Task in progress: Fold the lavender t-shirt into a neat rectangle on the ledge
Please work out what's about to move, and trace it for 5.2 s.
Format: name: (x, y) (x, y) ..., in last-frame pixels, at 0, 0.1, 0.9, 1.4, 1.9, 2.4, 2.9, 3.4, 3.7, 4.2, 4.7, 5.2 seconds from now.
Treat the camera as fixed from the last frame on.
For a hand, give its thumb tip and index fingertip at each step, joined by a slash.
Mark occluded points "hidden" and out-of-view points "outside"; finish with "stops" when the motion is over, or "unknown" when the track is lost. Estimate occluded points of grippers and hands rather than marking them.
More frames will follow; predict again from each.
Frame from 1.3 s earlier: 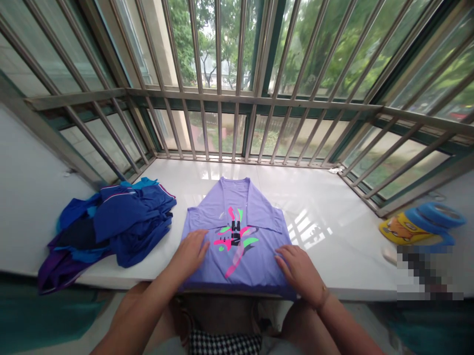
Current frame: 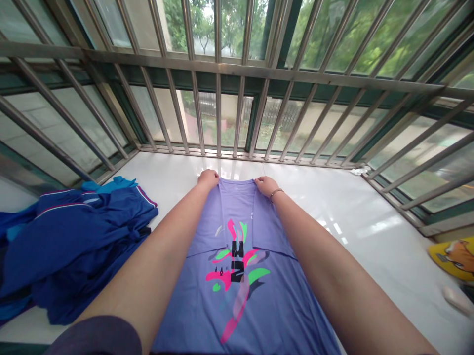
lavender t-shirt: (237, 266) (237, 267) (237, 274) (237, 277) (235, 268) (235, 270) (237, 263) (238, 269) (236, 282) (238, 285) (240, 285) (242, 283)
left hand: (219, 180)/(218, 180) (220, 180)/(219, 180) (207, 235)/(210, 236) (208, 241)/(210, 240) (216, 215)/(209, 202) (203, 210)/(203, 205) (205, 199)/(205, 199) (195, 199)/(196, 200) (179, 274)/(184, 270) (175, 311)/(185, 292) (174, 312)/(177, 288) (173, 313)/(175, 287)
right hand: (254, 180)/(255, 182) (254, 180)/(254, 183) (272, 253)/(263, 240) (271, 258)/(264, 246) (252, 221)/(260, 207) (272, 216)/(270, 210) (277, 205)/(275, 204) (290, 208)/(285, 205) (291, 292)/(279, 281) (304, 304)/(294, 283) (312, 256)/(302, 251) (315, 252)/(306, 240)

